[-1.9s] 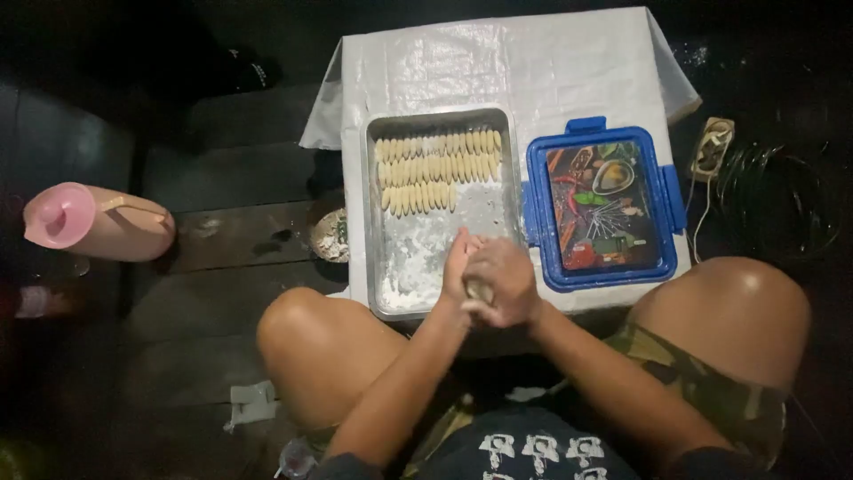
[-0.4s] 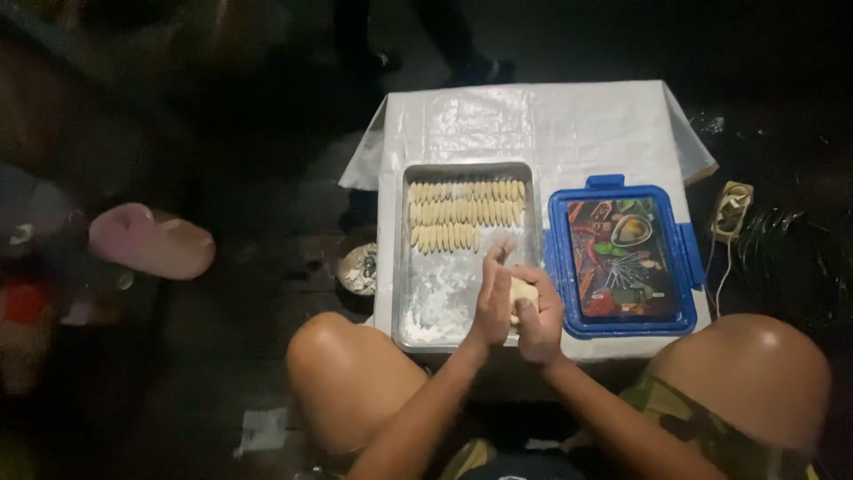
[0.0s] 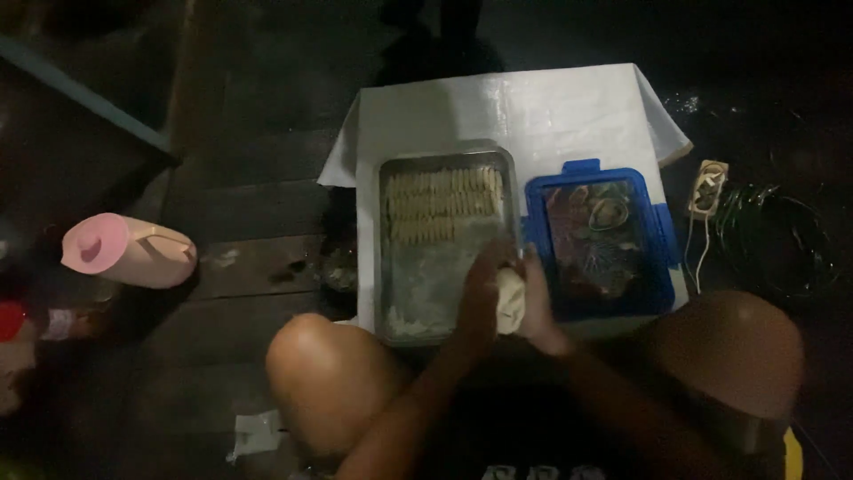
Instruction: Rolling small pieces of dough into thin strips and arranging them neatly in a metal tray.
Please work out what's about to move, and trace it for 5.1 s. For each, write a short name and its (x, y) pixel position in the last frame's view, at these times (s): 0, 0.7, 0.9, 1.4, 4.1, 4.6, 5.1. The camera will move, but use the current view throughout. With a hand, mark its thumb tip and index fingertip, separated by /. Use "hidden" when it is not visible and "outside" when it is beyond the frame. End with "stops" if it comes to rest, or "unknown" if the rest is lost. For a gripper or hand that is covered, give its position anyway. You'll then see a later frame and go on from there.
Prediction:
pale yellow dough lump: (509, 300) (451, 324) (462, 314) (489, 287) (454, 273) (488, 252) (477, 275)
left hand: (505, 262)/(514, 252) (421, 258)/(452, 276) (430, 247)/(478, 259) (441, 277)/(463, 248) (434, 257)/(439, 263) (469, 225)/(490, 214) (446, 229)/(467, 217)
right hand: (525, 252)/(514, 256) (433, 376)/(435, 287) (427, 344)/(443, 288) (507, 253)/(505, 278) (728, 397)/(737, 378) (463, 270)/(470, 214) (460, 261)/(461, 248)

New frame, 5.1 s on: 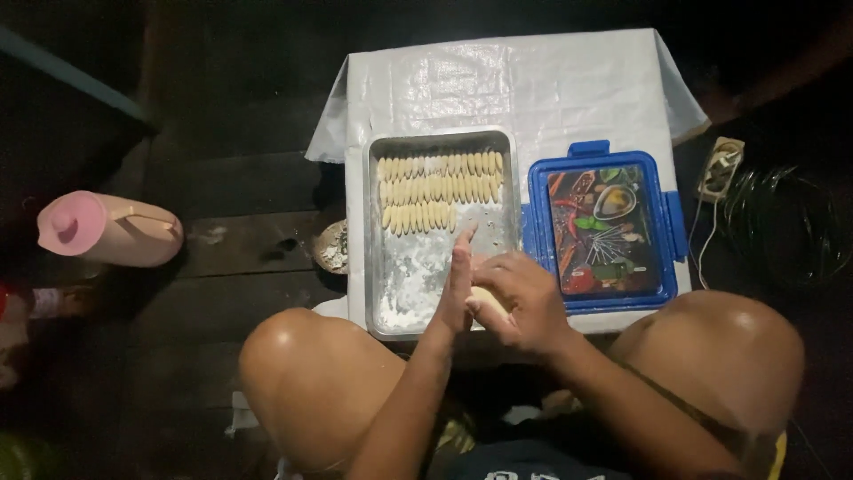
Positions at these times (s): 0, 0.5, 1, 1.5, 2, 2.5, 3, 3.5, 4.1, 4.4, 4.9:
pale yellow dough lump: (488, 304) (471, 289) (484, 310) (474, 298) (476, 330) (508, 310) (493, 314) (498, 314) (504, 314) (498, 319) (461, 327)
left hand: (452, 248)/(475, 228) (457, 263)/(480, 258) (449, 270)/(486, 247) (449, 281)/(479, 267) (433, 257)/(484, 278) (483, 327)/(508, 251) (509, 301)/(509, 293) (423, 259)/(460, 278) (474, 312)/(493, 245) (471, 310)/(512, 291) (427, 259)/(475, 267)
right hand: (470, 298)/(472, 281) (479, 305)/(468, 267) (465, 318)/(472, 283) (459, 318)/(464, 275) (444, 350)/(459, 309) (529, 253)/(502, 283) (527, 260)/(503, 237) (436, 383)/(435, 301) (527, 245)/(489, 275) (537, 253)/(504, 238) (441, 381)/(439, 295)

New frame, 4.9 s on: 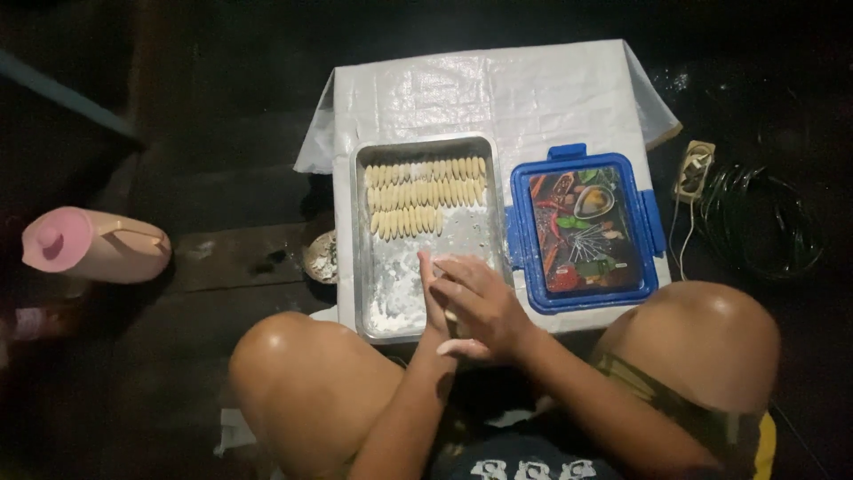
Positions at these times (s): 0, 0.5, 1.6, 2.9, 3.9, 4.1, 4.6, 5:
pale yellow dough lump: (454, 317) (494, 292) (483, 296) (460, 295) (494, 309) (497, 311) (480, 330) (456, 340)
left hand: (420, 256)/(467, 262) (452, 268)/(475, 241) (438, 254)/(481, 240) (417, 241)/(470, 252) (458, 293)/(469, 227) (473, 327)/(505, 255) (425, 297)/(479, 308) (385, 275)/(449, 251)
right hand: (436, 365)/(432, 284) (516, 243)/(481, 278) (473, 303)/(468, 291) (442, 332)/(440, 261) (512, 260)/(481, 290) (526, 248)/(486, 253) (518, 277)/(483, 243) (434, 397)/(430, 303)

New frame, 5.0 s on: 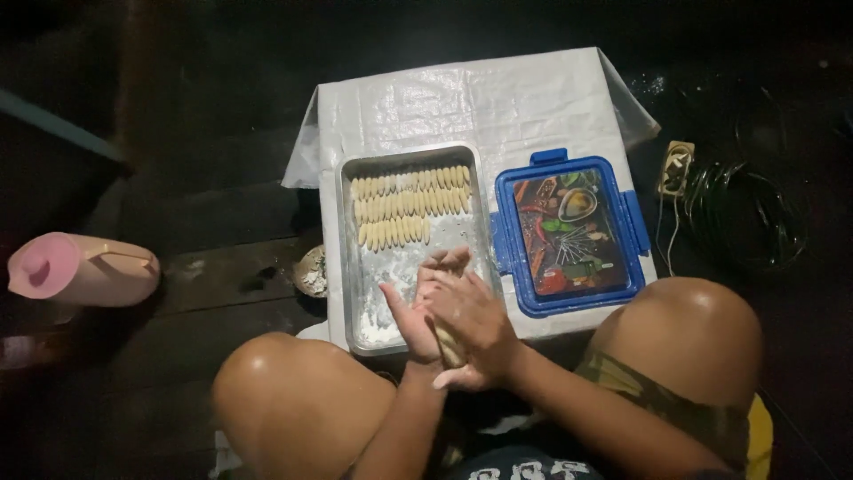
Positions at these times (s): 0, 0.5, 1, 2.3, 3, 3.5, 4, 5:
pale yellow dough lump: (449, 343) (470, 325) (474, 294) (484, 306) (475, 294) (493, 316) (475, 322) (493, 300)
left hand: (377, 281)/(439, 256) (413, 281)/(465, 253) (480, 287)/(484, 272) (502, 324)/(482, 264) (442, 272)/(463, 255) (515, 353)/(508, 284) (454, 282)/(480, 296) (467, 310)/(490, 263)
right hand: (429, 400)/(422, 307) (466, 314)/(457, 317) (493, 279)/(475, 247) (510, 246)/(468, 249) (448, 311)/(459, 273) (516, 251)/(474, 266) (507, 272)/(465, 249) (513, 260)/(482, 271)

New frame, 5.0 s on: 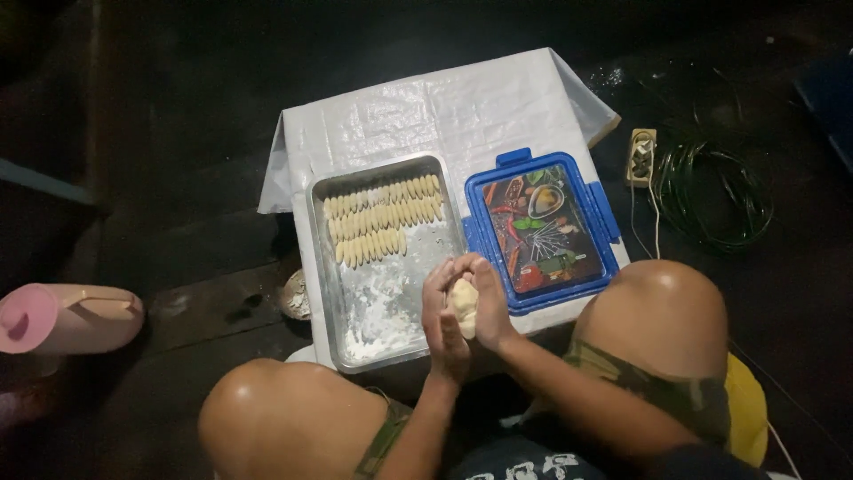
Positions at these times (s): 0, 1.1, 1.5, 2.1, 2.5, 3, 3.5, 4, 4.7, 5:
pale yellow dough lump: (462, 305) (458, 311) (453, 317) (436, 351) (467, 320) (456, 326) (434, 336) (456, 315) (447, 325) (443, 329)
left hand: (435, 317)/(457, 269) (419, 291)/(434, 262) (446, 334)/(467, 289) (390, 285)/(435, 283) (457, 324)/(443, 263) (432, 288)/(451, 310) (384, 281)/(432, 259) (446, 339)/(447, 264) (409, 292)/(426, 283) (384, 277)/(442, 258)
right hand: (479, 264)/(452, 278) (450, 300)/(441, 297) (472, 282)/(450, 251) (402, 392)/(404, 335) (482, 259)/(457, 288) (486, 265)/(449, 251) (397, 369)/(411, 319) (475, 252)/(448, 279) (395, 385)/(384, 319) (418, 342)/(426, 319)

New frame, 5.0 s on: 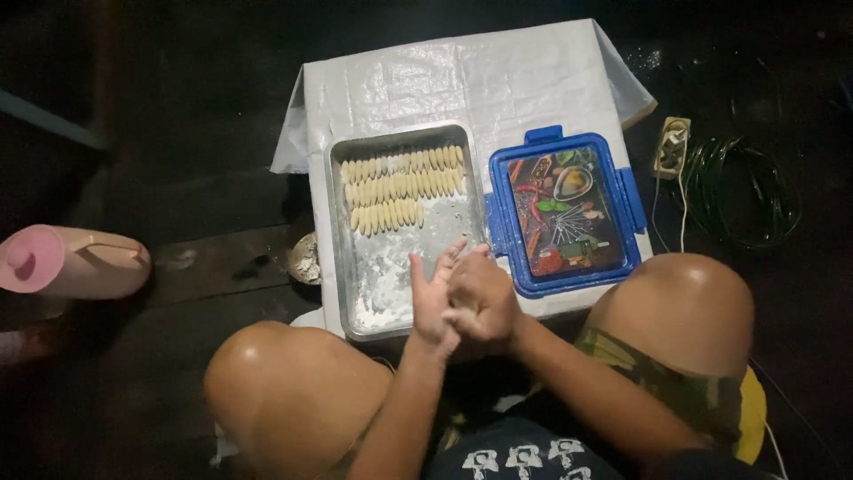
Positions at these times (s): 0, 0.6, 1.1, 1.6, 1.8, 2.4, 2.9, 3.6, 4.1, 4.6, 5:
pale yellow dough lump: (464, 309) (486, 292) (482, 291) (477, 290) (485, 310) (461, 314) (450, 290) (488, 263) (471, 260) (479, 274) (495, 281)
left hand: (406, 253)/(465, 237) (506, 291)/(499, 267) (405, 265)/(441, 259) (438, 282)/(434, 240) (484, 337)/(483, 256) (414, 284)/(454, 296) (416, 268)/(446, 282) (462, 252)/(466, 245) (508, 280)/(456, 234) (490, 281)/(478, 284) (518, 293)/(500, 253)
right hand: (439, 321)/(447, 298) (522, 234)/(483, 219) (420, 369)/(415, 288) (507, 245)/(468, 265) (507, 245)/(471, 264) (508, 263)/(469, 237) (470, 266)/(457, 273) (533, 217)/(504, 247) (492, 227)/(481, 247) (457, 263)/(466, 257) (515, 232)/(508, 261)

